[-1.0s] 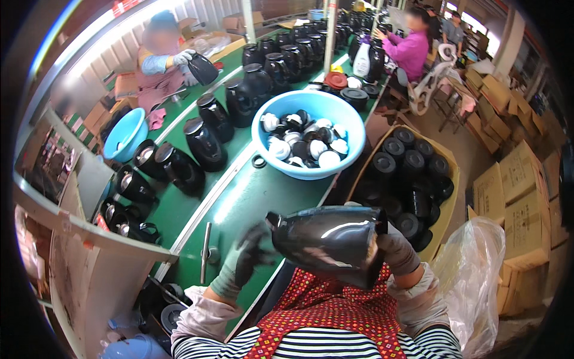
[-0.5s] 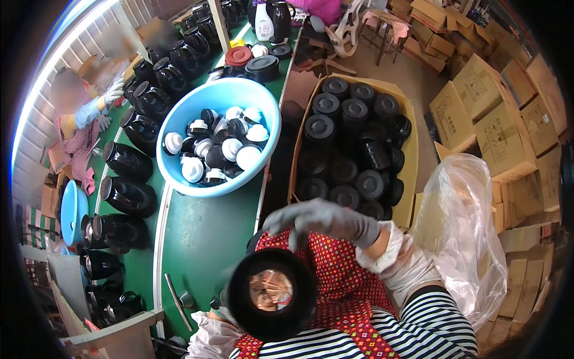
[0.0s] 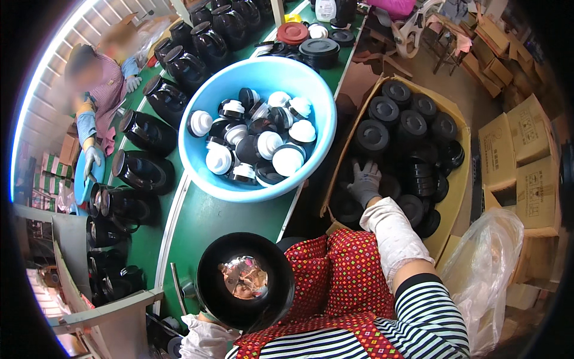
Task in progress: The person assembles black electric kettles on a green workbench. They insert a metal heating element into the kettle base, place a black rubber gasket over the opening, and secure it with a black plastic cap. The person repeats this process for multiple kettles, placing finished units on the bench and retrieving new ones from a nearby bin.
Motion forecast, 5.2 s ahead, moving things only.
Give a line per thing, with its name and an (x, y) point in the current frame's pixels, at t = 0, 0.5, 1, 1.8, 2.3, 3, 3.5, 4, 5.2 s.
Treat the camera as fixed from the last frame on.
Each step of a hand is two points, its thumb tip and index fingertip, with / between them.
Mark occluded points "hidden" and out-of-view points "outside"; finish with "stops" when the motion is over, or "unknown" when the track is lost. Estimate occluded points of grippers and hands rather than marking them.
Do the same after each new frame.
glossy black kettle: (245, 281) (256, 292) (252, 315) (268, 333) (273, 331) (244, 322) (247, 343) (275, 299) (291, 317)
round black plastic base cap: hidden (308, 276) (296, 320) (334, 310) (337, 313) (300, 336) outside (319, 300) hidden
left hand: (232, 272)/(245, 253) (245, 287)/(262, 269) (238, 305)/(239, 287) (230, 329)/(214, 322) (235, 323)/(224, 313) (217, 308)/(216, 277) (255, 321)/(269, 286) (241, 285)/(238, 263) (297, 333)/(291, 309)
right hand: (341, 184)/(353, 158) (311, 315)/(314, 236) (295, 351)/(292, 275) (298, 291)/(291, 271) (310, 306)/(297, 270) (305, 353)/(290, 303) outside (308, 295)/(308, 262) (323, 329)/(331, 277)

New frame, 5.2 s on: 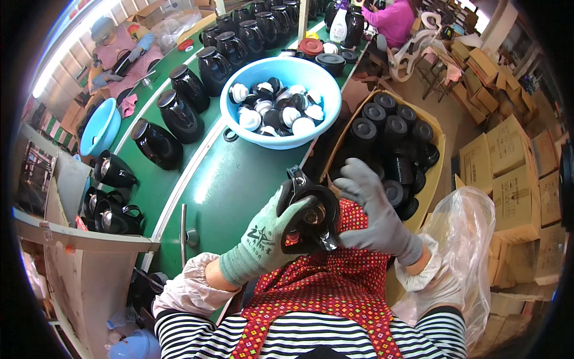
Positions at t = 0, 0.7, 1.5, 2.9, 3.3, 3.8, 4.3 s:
glossy black kettle: (312, 218) (345, 239) (339, 193) (335, 213) (341, 207) (349, 214) (327, 187)
round black plastic base cap: hidden hidden (341, 187) (335, 208) (341, 201) (352, 207) hidden
metal T-handle wrench: (186, 237) (186, 232) (316, 166) (336, 184) (349, 170) (352, 180) (340, 188)
left hand: (312, 246)/(317, 201) (206, 244)/(185, 221) (297, 189)/(301, 161) (319, 198)/(315, 187) (326, 194)/(336, 172) (332, 213)/(343, 197) (385, 233)/(392, 213)
right hand: (338, 233)/(347, 176) (342, 203)/(350, 199) (331, 166)/(324, 153) (342, 191)/(341, 179) (359, 196)/(355, 186) (310, 178)/(298, 176) (333, 191)/(331, 187)

